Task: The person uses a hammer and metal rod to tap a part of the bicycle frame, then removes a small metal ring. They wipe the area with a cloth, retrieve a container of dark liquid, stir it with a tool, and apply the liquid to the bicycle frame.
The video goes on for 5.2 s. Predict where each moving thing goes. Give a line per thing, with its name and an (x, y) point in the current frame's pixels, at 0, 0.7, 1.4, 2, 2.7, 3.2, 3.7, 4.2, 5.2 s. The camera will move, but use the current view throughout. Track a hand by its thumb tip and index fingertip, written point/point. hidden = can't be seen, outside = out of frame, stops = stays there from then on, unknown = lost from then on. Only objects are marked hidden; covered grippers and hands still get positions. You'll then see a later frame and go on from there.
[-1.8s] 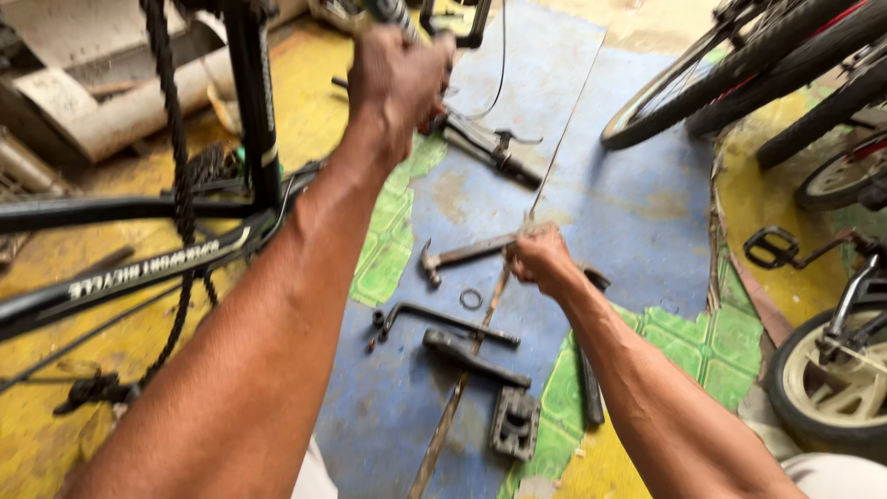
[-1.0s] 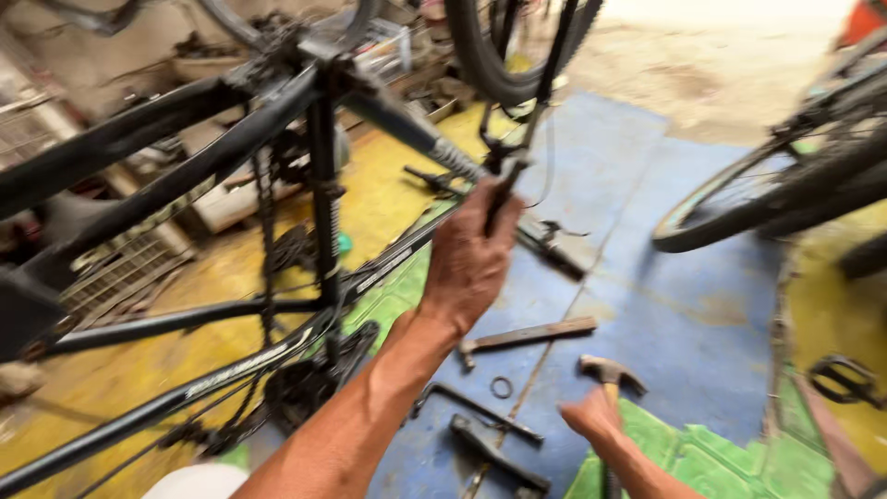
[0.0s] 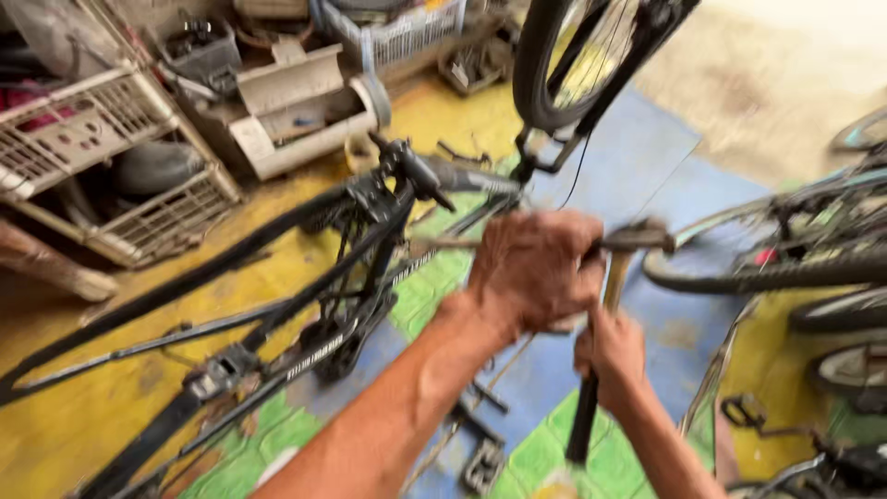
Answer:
claw hammer with yellow and black handle: (606, 326) (707, 145) (642, 193) (646, 220) (619, 262) (615, 264) (616, 264) (613, 267) (609, 267)
metal rod with flat chisel tip: (534, 244) (553, 170) (515, 171) (505, 179) (498, 167) (488, 170) stops
left hand: (595, 253)/(585, 249) (613, 165)/(586, 178) (553, 180)/(534, 177) (551, 185)/(526, 181) (548, 173)/(526, 174) (541, 177)/(513, 172) (545, 176)/(519, 171) (540, 180)/(515, 168) (539, 176)/(513, 169)
right hand: (592, 300)/(591, 321) (657, 155)/(632, 135) (600, 170)/(595, 167) (598, 176)/(584, 166) (626, 234)/(604, 240) (621, 235)/(600, 245) (623, 234)/(602, 243) (625, 230)/(602, 242) (617, 233)/(595, 245)

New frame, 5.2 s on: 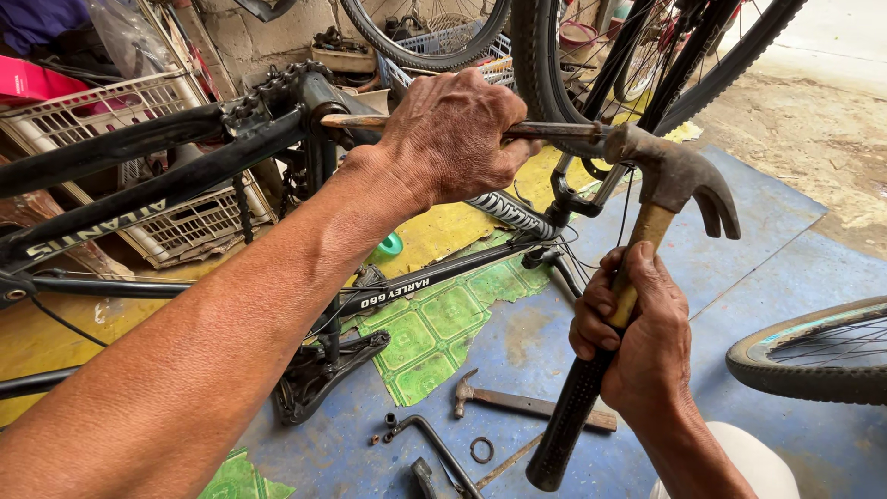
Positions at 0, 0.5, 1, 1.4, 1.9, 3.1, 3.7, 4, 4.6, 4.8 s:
claw hammer with yellow and black handle: (626, 291) (638, 292) (632, 286) (623, 281) (650, 281) (662, 260) (681, 235) (675, 243) (680, 228) (660, 252)
metal rod with flat chisel tip: (464, 126) (471, 123) (457, 126) (458, 121) (471, 119) (473, 116) (474, 106) (470, 107) hidden hidden
left hand: (532, 144)/(502, 140) (539, 141)/(505, 132) (529, 137)/(496, 128) (536, 137)/(501, 132) (541, 140)/(507, 131) (543, 122)/(508, 121) (548, 109)/(523, 108) (547, 104)/(516, 104) outside/(424, 40) outside/(256, 12)
right hand: (648, 247)/(614, 266) (657, 248)/(622, 269) (651, 238)/(618, 258) (647, 232)/(615, 255) (677, 234)/(635, 255) (683, 215)/(644, 238) (694, 189)/(656, 218) (687, 193)/(654, 224) (694, 181)/(659, 209) (673, 192)/(634, 223)

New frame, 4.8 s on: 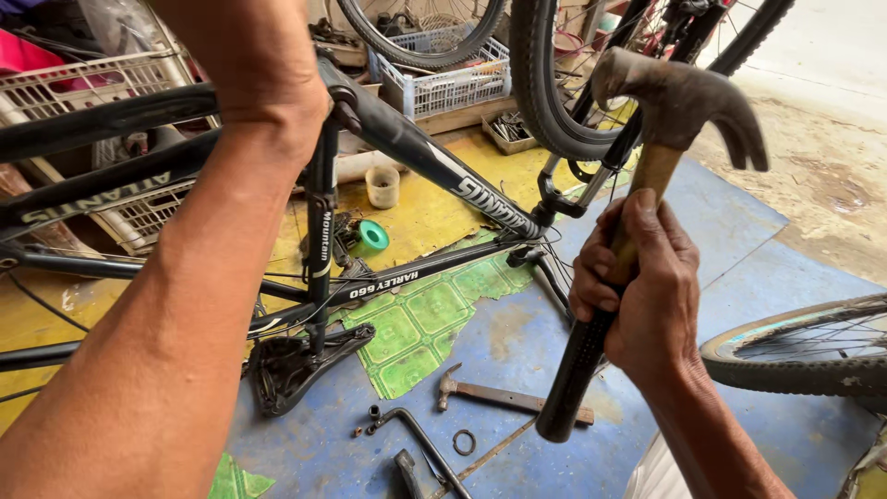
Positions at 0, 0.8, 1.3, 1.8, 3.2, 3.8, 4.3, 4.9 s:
claw hammer with yellow and black handle: (635, 233) (481, 351) (512, 408) (515, 422) (501, 458) stops
metal rod with flat chisel tip: hidden (268, 224) (361, 371) (372, 460) outside stops
small dark threaded metal ring (bottom bracket cup): (346, 116) hidden hidden hidden (285, 130) (310, 119) (331, 122) (333, 116)
left hand: outside/(261, 9) (311, 166)/(324, 225) (372, 323)/(371, 362) (377, 416)/(377, 443) (275, 95)/(321, 123) (317, 102)/(339, 107) (344, 86)/(350, 95) (323, 90)/(346, 93)
right hand: (647, 193)/(612, 221) (459, 345)/(477, 346) (475, 424)/(489, 410) (496, 444)/(500, 429) (317, 133)/(351, 110) (327, 130)/(360, 114) (331, 114)/(374, 136) (337, 123)/(380, 122)

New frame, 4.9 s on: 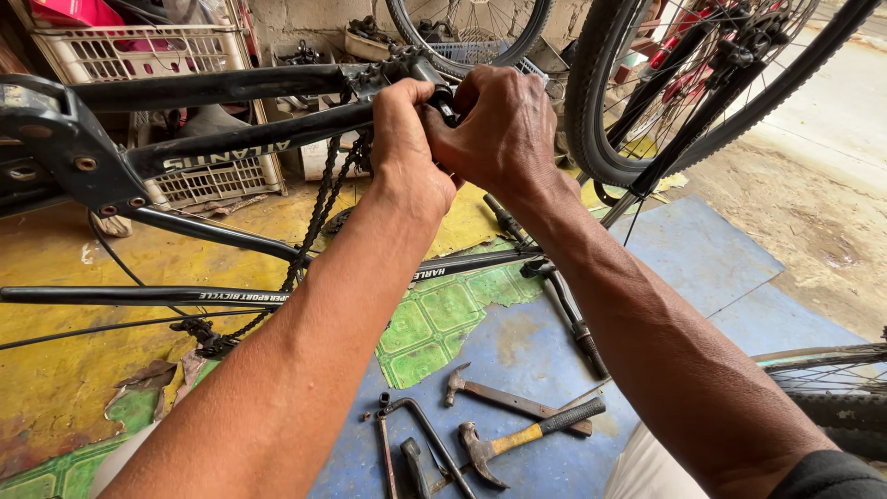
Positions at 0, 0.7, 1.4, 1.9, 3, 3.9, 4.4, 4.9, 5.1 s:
left hand: (423, 82)/(436, 88) (439, 85)/(428, 106) (442, 84)/(429, 103) (425, 88)/(438, 103) (436, 82)/(443, 89) (443, 71)/(453, 81) (437, 79)/(444, 89) (436, 77)/(447, 95) (438, 71)/(456, 97)
right hand: (429, 113)/(464, 117) (429, 105)/(462, 114) (421, 110)/(456, 124) (433, 113)/(467, 111) (429, 110)/(469, 114) (428, 107)/(462, 116) (428, 127)/(465, 94) (437, 116)/(471, 115) (427, 112)/(469, 113)

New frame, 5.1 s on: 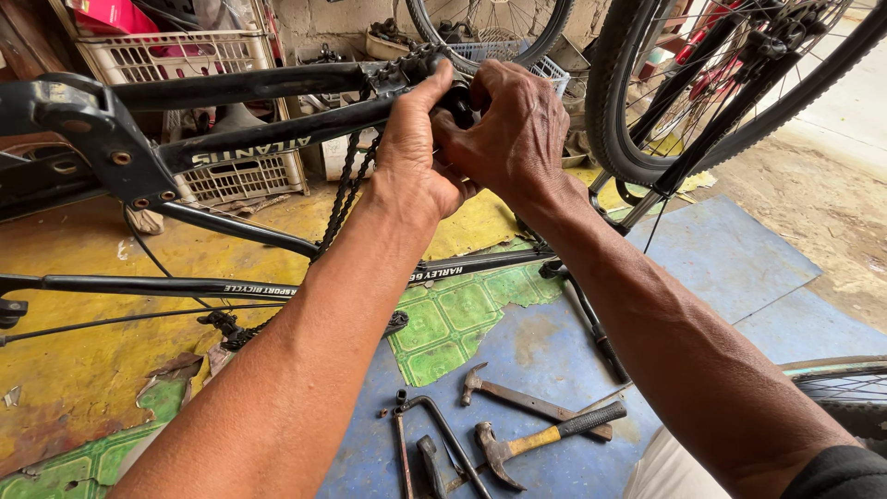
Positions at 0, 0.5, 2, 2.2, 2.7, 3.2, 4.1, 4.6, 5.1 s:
left hand: (450, 70)/(468, 96) (442, 82)/(463, 91) (450, 67)/(460, 93) (445, 76)/(462, 97) (453, 64)/(465, 94) (446, 71)/(458, 101) (446, 100)/(475, 126) (431, 78)/(453, 105) (448, 77)/(458, 97)
right hand: (439, 111)/(480, 112) (448, 106)/(481, 97) (445, 123)/(480, 99) (444, 120)/(479, 111) (446, 124)/(481, 99) (458, 115)/(477, 118) (462, 84)/(473, 116) (449, 112)/(483, 104) (449, 125)/(487, 96)

